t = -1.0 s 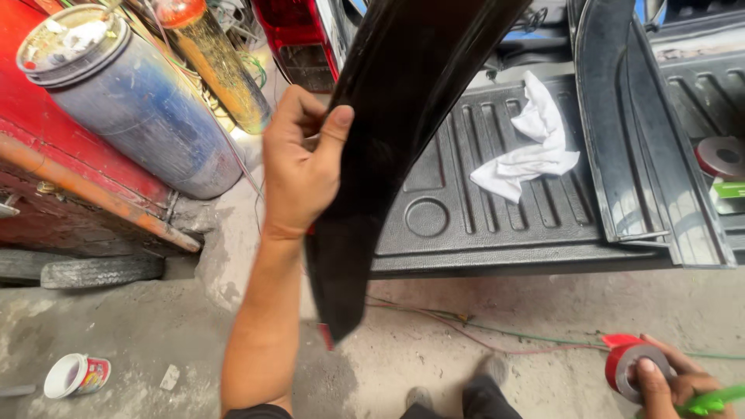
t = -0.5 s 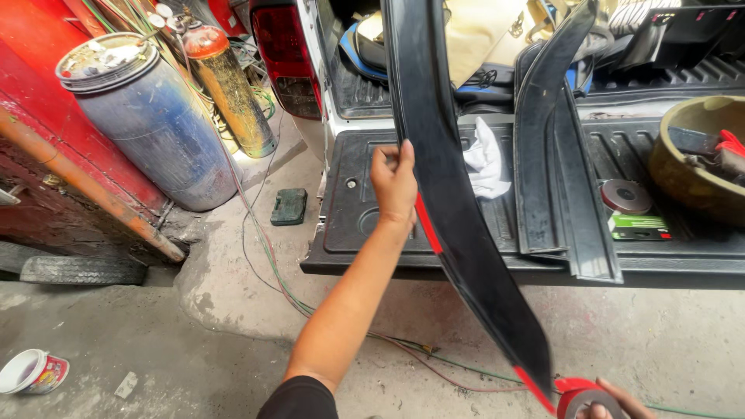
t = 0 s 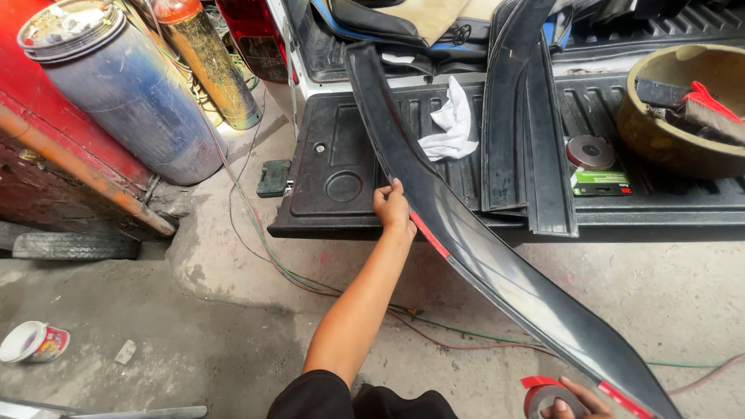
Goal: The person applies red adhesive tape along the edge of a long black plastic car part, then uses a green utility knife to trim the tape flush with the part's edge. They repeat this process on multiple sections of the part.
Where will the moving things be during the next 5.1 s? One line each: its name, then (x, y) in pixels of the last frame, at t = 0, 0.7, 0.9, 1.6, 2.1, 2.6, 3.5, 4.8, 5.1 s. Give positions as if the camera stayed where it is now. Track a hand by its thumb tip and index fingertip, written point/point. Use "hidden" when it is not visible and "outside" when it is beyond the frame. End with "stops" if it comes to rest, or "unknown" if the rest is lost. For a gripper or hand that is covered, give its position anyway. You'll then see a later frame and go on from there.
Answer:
long curved black plastic window visor: (448, 221) (451, 228) (438, 231) (453, 246) (462, 265) (453, 252) (448, 229) (445, 241) (445, 241)
roll of red adhesive tape: (552, 402) (520, 365) (499, 349) (459, 257) (407, 185) (412, 207) (380, 176) (356, 180) (353, 177)
green utility knife: hidden (570, 374) (545, 356) (499, 253) (434, 179) (439, 201) (403, 172) (386, 179) (381, 174)
left hand: (393, 158)/(393, 172) (401, 178)/(394, 189) (401, 186)/(376, 187) (396, 226)/(400, 198) (385, 211)/(392, 192) (361, 169)/(365, 149) (351, 166)/(358, 160) (334, 181)/(343, 178) (338, 179)/(345, 174)
right hand: (542, 364)/(549, 347) (525, 344)/(543, 371) (506, 341)/(522, 364) (465, 253)/(476, 266) (414, 182)/(423, 192) (418, 204)/(429, 214) (392, 165)/(399, 174) (363, 178)/(376, 188) (358, 172)/(370, 183)

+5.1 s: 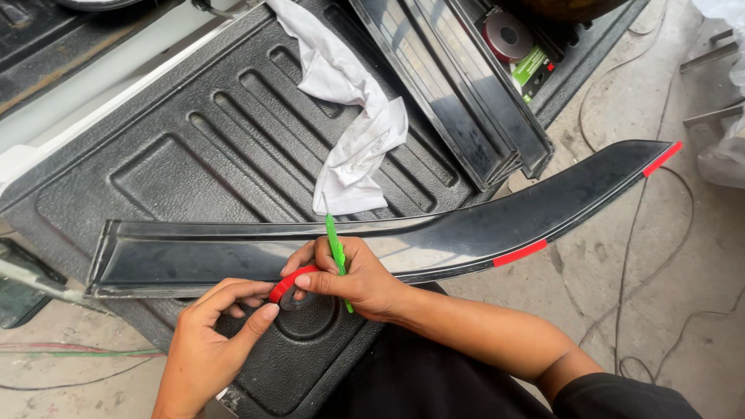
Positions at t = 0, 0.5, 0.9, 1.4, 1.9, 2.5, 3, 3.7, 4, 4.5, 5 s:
long curved black plastic window visor: (442, 242) (442, 242) (442, 242) (442, 242) (432, 246) (445, 243) (440, 249) (419, 255) (426, 257) stops
roll of red adhesive tape: (296, 287) (292, 271) (282, 272) (278, 275) (290, 271) (237, 324) (238, 323) (257, 311) (263, 305) (256, 304) (258, 319)
green utility knife: (336, 250) (336, 228) (316, 232) (316, 235) (315, 234) (254, 266) (252, 269) (277, 264) (283, 257) (285, 255) (275, 263)
left hand: (275, 309)/(268, 289) (269, 288)/(265, 277) (246, 288)/(243, 275) (251, 291)/(249, 276) (136, 294)/(94, 285) (202, 296)/(174, 293) (189, 298)/(176, 292) (196, 343)/(177, 312) (230, 345)/(205, 314) (244, 336)/(222, 301) (207, 336)/(202, 312)
right hand: (303, 279)/(335, 276) (307, 253)/(335, 250) (292, 253)/(318, 251) (292, 258)/(315, 257) (300, 252)/(308, 246) (221, 300)/(271, 294) (223, 306)/(264, 305) (254, 295)/(284, 285) (262, 286)/(288, 279) (262, 281)/(285, 277) (255, 296)/(283, 286)

